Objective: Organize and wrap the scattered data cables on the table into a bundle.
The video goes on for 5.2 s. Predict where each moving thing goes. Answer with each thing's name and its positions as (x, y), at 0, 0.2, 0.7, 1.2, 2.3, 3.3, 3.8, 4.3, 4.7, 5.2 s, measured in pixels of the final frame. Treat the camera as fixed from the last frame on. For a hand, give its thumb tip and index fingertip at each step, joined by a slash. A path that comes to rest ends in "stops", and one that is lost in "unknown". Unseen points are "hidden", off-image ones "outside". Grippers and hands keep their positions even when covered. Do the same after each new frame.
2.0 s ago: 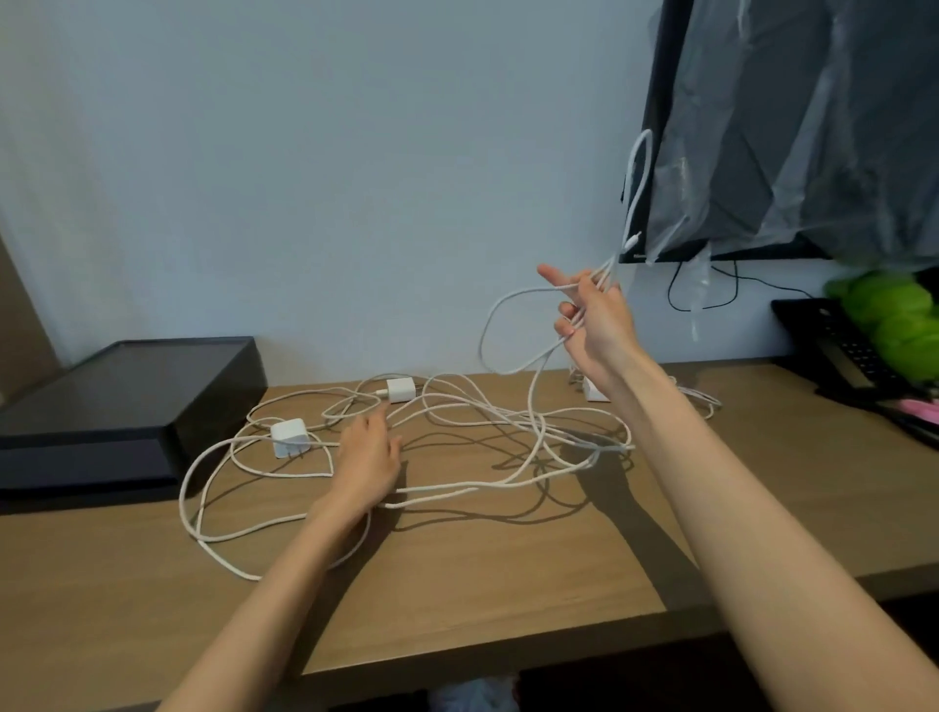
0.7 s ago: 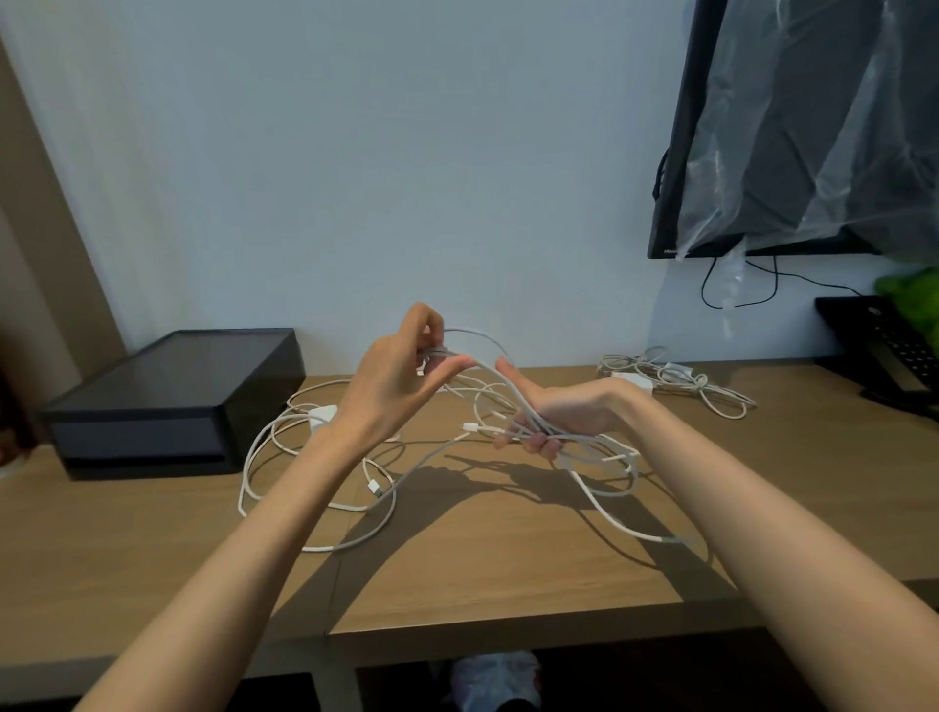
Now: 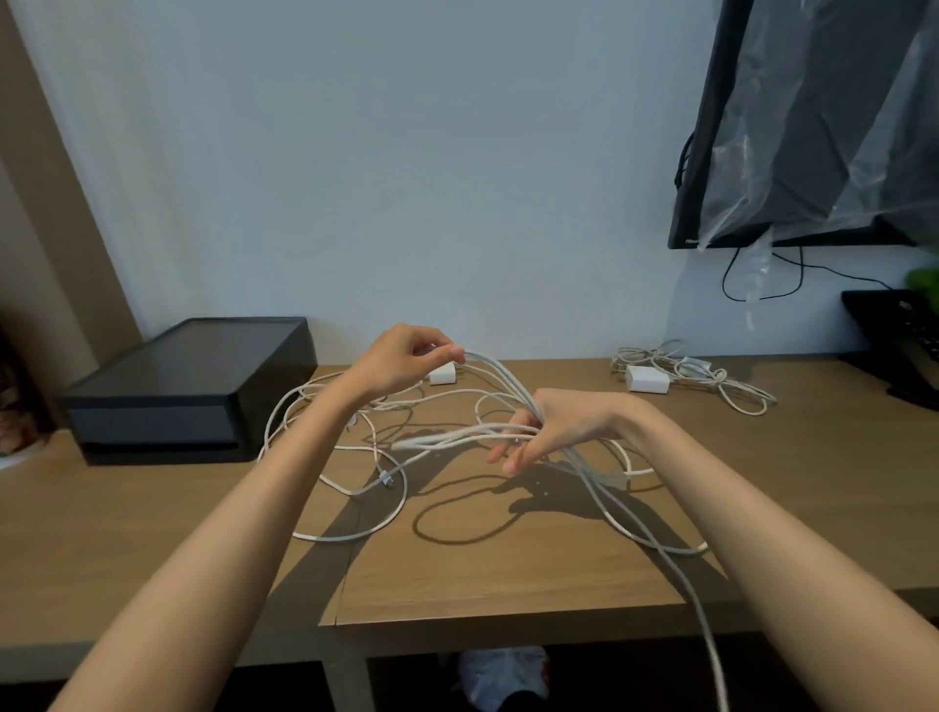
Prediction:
white charging cable: (516, 411) (510, 409) (510, 419) (531, 443) (618, 418) (554, 403) (537, 410) (532, 381) (547, 358) (536, 362)
left hand: (463, 347)/(463, 364) (450, 354)/(452, 372) (434, 359)/(436, 373) (428, 374)/(425, 380) (536, 427)/(524, 408) (415, 388)/(421, 390) (447, 402)/(441, 427) (416, 365)/(429, 400) (414, 369)/(428, 394) (522, 406)/(532, 423)
right hand: (504, 470)/(490, 462) (511, 448)/(499, 415) (497, 477)/(512, 448) (591, 482)/(592, 480) (650, 359)/(624, 369) (600, 398)/(594, 405) (572, 414)/(579, 423) (579, 378)/(584, 387) (601, 344)/(602, 354) (562, 365)/(577, 377)

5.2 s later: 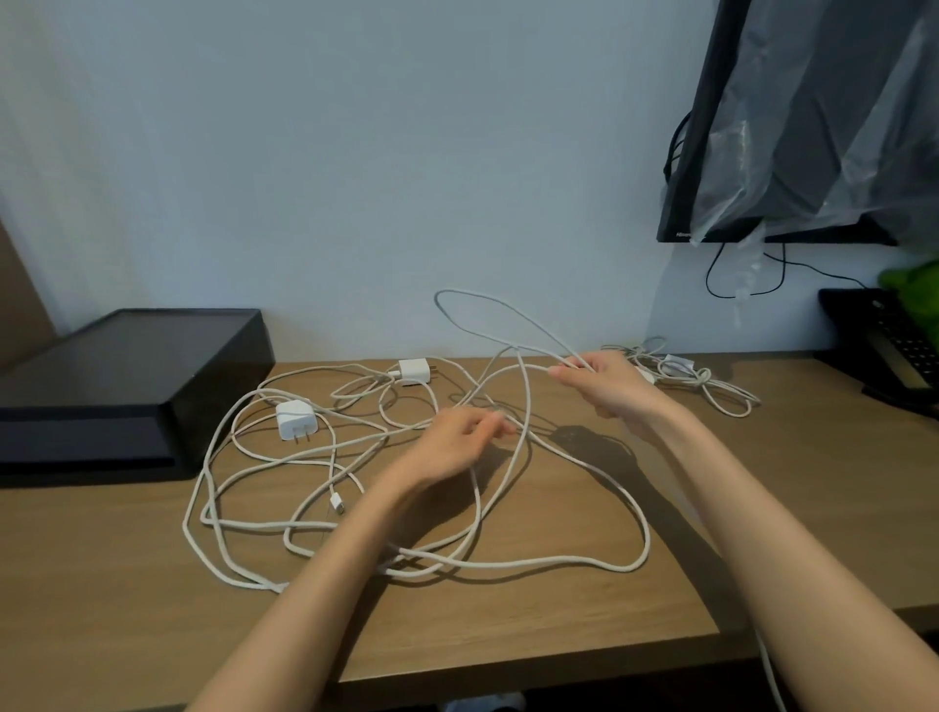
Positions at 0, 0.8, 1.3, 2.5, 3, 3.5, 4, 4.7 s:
white charging cable: (521, 364) (505, 394) (481, 397) (476, 413) (483, 415) (482, 424) (460, 400) (431, 386)
left hand: (505, 413)/(515, 431) (470, 371)/(481, 363) (438, 429)/(399, 457) (419, 398)/(426, 407) (462, 435)/(470, 429) (463, 434)/(463, 438) (413, 401)/(420, 401) (338, 299)/(350, 300)
right hand: (548, 367)/(565, 381) (561, 383)/(547, 398) (553, 384)/(538, 388) (544, 414)/(534, 409) (515, 417)/(509, 407) (507, 424)/(496, 411) (517, 394)/(478, 350) (517, 385)/(506, 408)

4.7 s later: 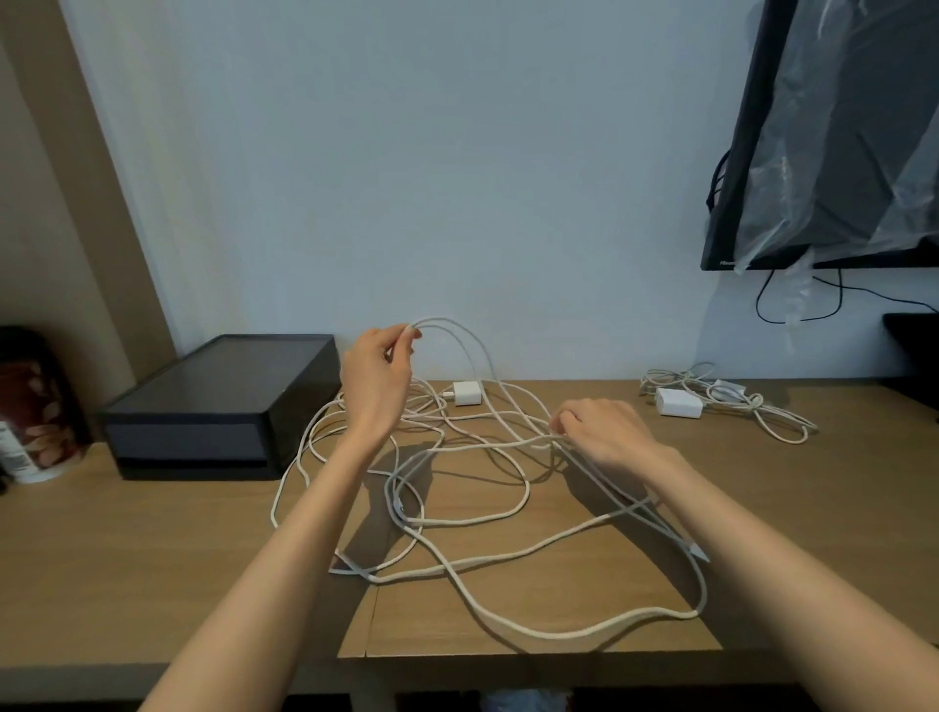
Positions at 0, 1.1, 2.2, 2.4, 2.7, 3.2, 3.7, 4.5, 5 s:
white charging cable: (484, 404) (506, 312) (502, 345) (509, 300) (526, 309) (525, 354) (543, 364) (552, 352) (553, 358)
left hand: (407, 327)/(417, 327) (486, 340)/(488, 343) (482, 321)/(470, 336) (487, 291)/(491, 288) (489, 343)/(480, 341) (498, 360)/(490, 383) (512, 382)/(514, 379) (522, 368)/(509, 377) (533, 380)/(520, 379)
right hand: (564, 405)/(553, 426) (564, 233)/(561, 250) (500, 378)/(501, 401) (533, 316)/(524, 343) (574, 267)/(563, 297) (569, 311)/(559, 334) (532, 316)/(525, 365) (526, 329)/(539, 349) (536, 342)/(534, 344)

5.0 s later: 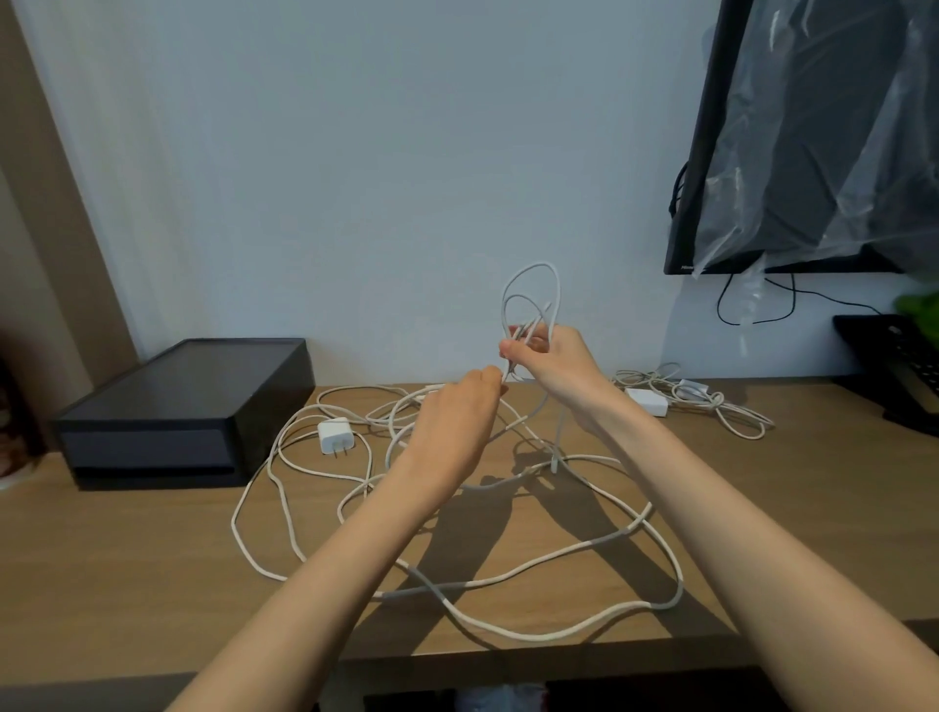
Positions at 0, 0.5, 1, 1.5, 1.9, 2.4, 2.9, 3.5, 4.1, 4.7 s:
white charging cable: (521, 360) (560, 305) (571, 307) (564, 371) (593, 381) (608, 405) (637, 401) (620, 407) (629, 420) (637, 425)
left hand: (502, 381)/(489, 380) (415, 383)/(415, 350) (419, 426)/(426, 432) (462, 329)/(471, 334) (489, 359)/(479, 374) (521, 377)/(512, 388) (501, 395)/(507, 407) (454, 350)/(466, 386) (516, 396)/(527, 433) (542, 413)/(549, 452)
right hand: (505, 344)/(502, 346) (587, 264)/(599, 263) (597, 290)/(602, 288) (544, 313)/(559, 321) (543, 309)/(545, 333) (535, 369)/(549, 394) (602, 331)/(597, 353) (579, 342)/(563, 357) (567, 381)/(563, 376) (578, 367)/(561, 376)

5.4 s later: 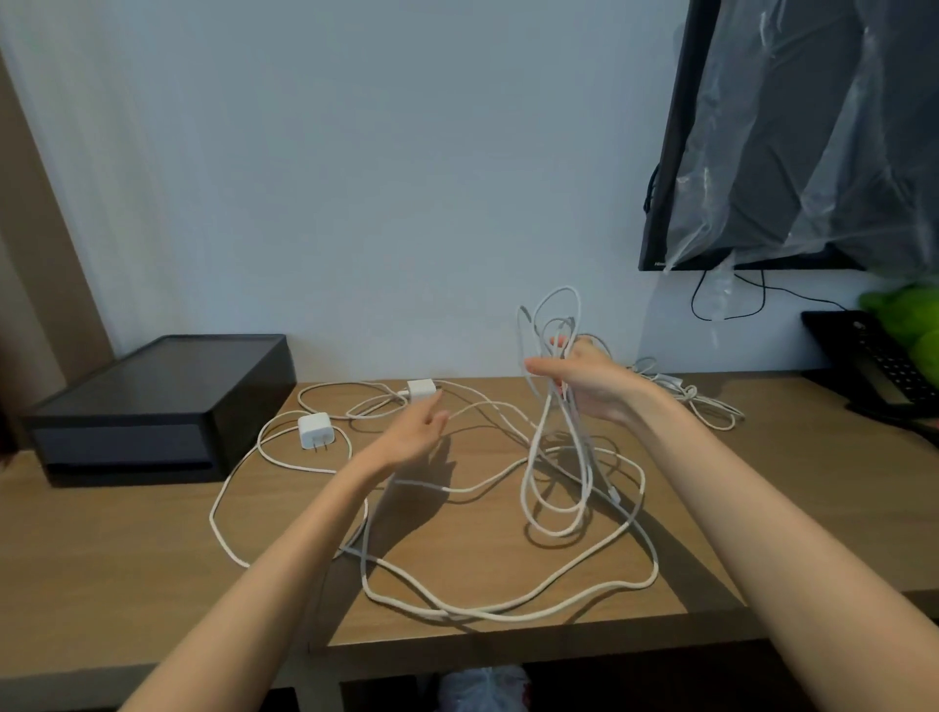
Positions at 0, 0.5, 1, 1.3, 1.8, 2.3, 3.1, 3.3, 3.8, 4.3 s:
white charging cable: (558, 411) (507, 403) (475, 398) (454, 416) (445, 418) (455, 418) (463, 413) (471, 418) (453, 426) (451, 426)
left hand: (449, 408)/(451, 390) (505, 409)/(516, 418) (428, 393)/(427, 392) (405, 340)/(435, 333) (400, 351)/(422, 365) (429, 369)/(454, 369) (461, 402)/(484, 421) (478, 427)/(480, 444) (447, 409)/(437, 432) (452, 397)/(450, 415)
right hand: (518, 364)/(543, 349) (505, 359)/(509, 368) (550, 322)/(533, 328) (509, 299)/(491, 310) (492, 353)/(476, 356) (495, 362)/(486, 372) (519, 356)/(513, 364) (527, 349)/(524, 376) (482, 405)/(467, 365) (456, 410)/(453, 419)

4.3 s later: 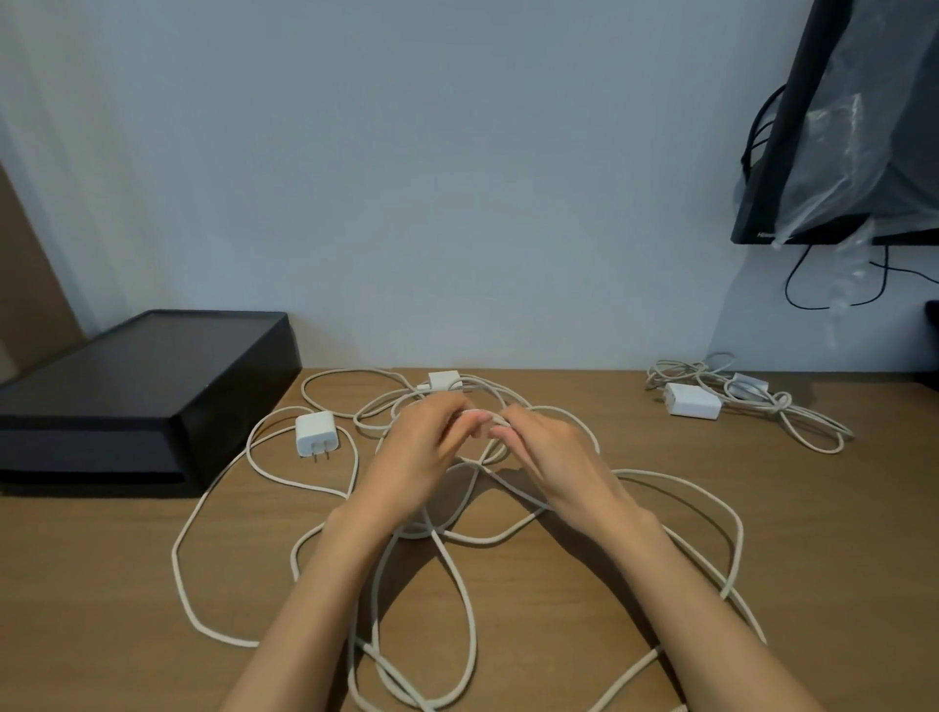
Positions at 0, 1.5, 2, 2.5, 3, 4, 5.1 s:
white charging cable: (484, 448) (540, 451) (560, 459) (525, 443) (511, 471) (498, 432) (564, 423)
left hand: (487, 411)/(483, 432) (472, 403)/(474, 394) (471, 443)/(453, 479) (451, 388)/(463, 388) (465, 386)/(479, 404) (432, 372)/(439, 355) (462, 382)/(480, 395)
right hand: (491, 427)/(486, 435) (554, 375)/(538, 401) (582, 360)/(581, 397) (536, 382)/(536, 424) (489, 426)/(493, 453) (491, 438)/(510, 472) (550, 368)/(555, 402)

